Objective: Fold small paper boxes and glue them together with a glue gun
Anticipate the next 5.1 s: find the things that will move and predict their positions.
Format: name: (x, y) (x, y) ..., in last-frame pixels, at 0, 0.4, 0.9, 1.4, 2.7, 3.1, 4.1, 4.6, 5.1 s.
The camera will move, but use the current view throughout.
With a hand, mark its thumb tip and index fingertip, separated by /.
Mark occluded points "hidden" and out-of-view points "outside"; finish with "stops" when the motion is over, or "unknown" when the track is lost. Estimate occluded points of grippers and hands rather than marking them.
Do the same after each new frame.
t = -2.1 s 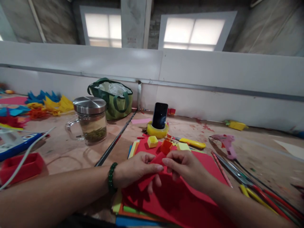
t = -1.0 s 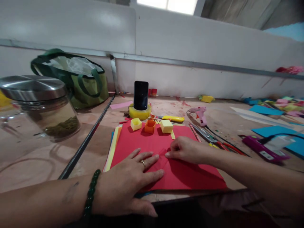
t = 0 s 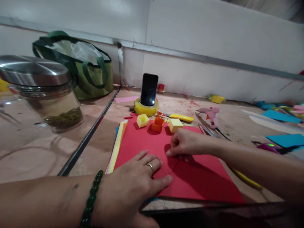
small folded red paper: (169, 163) (172, 160) (169, 162) (167, 165) (161, 167) (166, 163) (161, 171) (167, 165) (167, 166)
left hand: outside/(174, 182) outside/(174, 182) outside/(165, 188) outside/(161, 195) (157, 211)/(155, 193) (157, 209)/(155, 194) (158, 208)/(155, 192) (158, 209)/(156, 192) (157, 204)/(156, 194)
right hand: (167, 155)/(176, 158) (174, 146)/(189, 153) (163, 150)/(177, 157) (164, 158)/(177, 161) (156, 167)/(166, 167) (173, 149)/(184, 154) (154, 169)/(166, 169) (170, 156)/(184, 158) (172, 164)/(185, 165)

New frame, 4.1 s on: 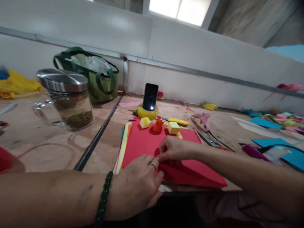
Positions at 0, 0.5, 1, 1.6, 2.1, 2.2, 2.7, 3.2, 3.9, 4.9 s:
small folded red paper: (162, 162) (167, 158) (167, 159) (162, 158) (168, 159) (168, 157) (164, 151) (162, 150) (162, 153) (168, 152)
left hand: (160, 190)/(157, 179) (160, 190)/(158, 178) (160, 186)/(158, 180) (159, 185)/(157, 180) (166, 177)/(159, 167) (164, 168)/(159, 165) (154, 154)/(154, 155) (154, 159)/(162, 140) (165, 185)/(168, 174) (160, 183)/(169, 177)
right hand: (156, 161)/(166, 162) (169, 152)/(180, 154) (171, 158)/(182, 159) (158, 159)/(168, 161) (175, 154)/(178, 151) (175, 156)/(176, 149) (175, 156)/(176, 147) (173, 153)/(170, 145) (165, 164)/(168, 158) (176, 151)/(178, 153)

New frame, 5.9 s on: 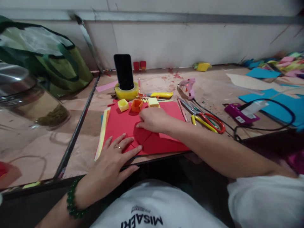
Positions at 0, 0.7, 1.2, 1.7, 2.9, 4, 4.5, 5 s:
left hand: (134, 162)/(141, 148) (134, 162)/(139, 145) (140, 144)/(137, 136) (137, 143)/(135, 146) (135, 145)/(139, 129) (135, 136)/(131, 142) (135, 143)/(143, 138) (128, 148)/(140, 144)
right hand: (135, 127)/(142, 124) (146, 130)/(149, 128) (152, 141)/(151, 132) (153, 135)/(151, 133) (160, 135)/(151, 138) (157, 135)/(158, 136) (154, 138)/(147, 139) (167, 139)/(157, 142)

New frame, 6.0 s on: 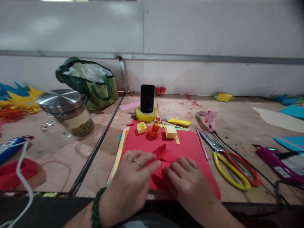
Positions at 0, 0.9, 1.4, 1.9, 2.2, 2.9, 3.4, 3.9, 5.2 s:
small folded red paper: (162, 160) (159, 166) (158, 168) (157, 165) (156, 161) (157, 156) (161, 166) (159, 169) (161, 120)
left hand: (145, 172)/(160, 162) (150, 169)/(153, 163) (138, 178)/(149, 177) (148, 160)/(148, 166) (143, 160)/(146, 161) (156, 158)/(153, 152) (163, 163)/(164, 160) (148, 156)/(148, 157) (146, 106)/(151, 108)
right hand: (167, 174)/(165, 175) (170, 166)/(166, 161) (180, 174)/(171, 176) (165, 170)/(157, 165) (165, 174)/(158, 171) (164, 163)/(170, 148) (168, 161)/(168, 159) (182, 162)/(187, 167) (161, 113)/(157, 112)

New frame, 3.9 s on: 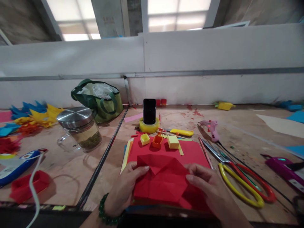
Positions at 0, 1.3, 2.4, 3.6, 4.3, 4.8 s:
small folded red paper: (162, 181) (161, 132) (150, 126) (160, 144) (159, 139) (160, 143)
left hand: (152, 167)/(152, 168) (148, 121)/(152, 122) unknown
right hand: (185, 173)/(191, 179) (161, 126)/(158, 125) (156, 121)/(156, 112) (159, 129)/(162, 134) (160, 127)/(163, 132) (158, 130)/(162, 134)

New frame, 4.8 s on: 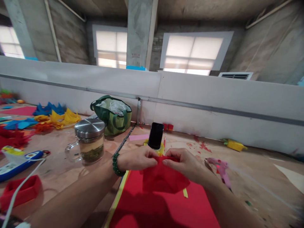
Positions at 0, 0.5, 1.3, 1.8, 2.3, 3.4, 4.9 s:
small folded red paper: (163, 175) (163, 171) (162, 159) (161, 162) (161, 165) (164, 174) (163, 168)
right hand: (163, 160)/(166, 166) (164, 162)/(165, 166) (170, 152)/(167, 149) (169, 155)/(166, 152) (172, 154)/(163, 153) (165, 162)/(160, 142) (166, 154)/(164, 138)

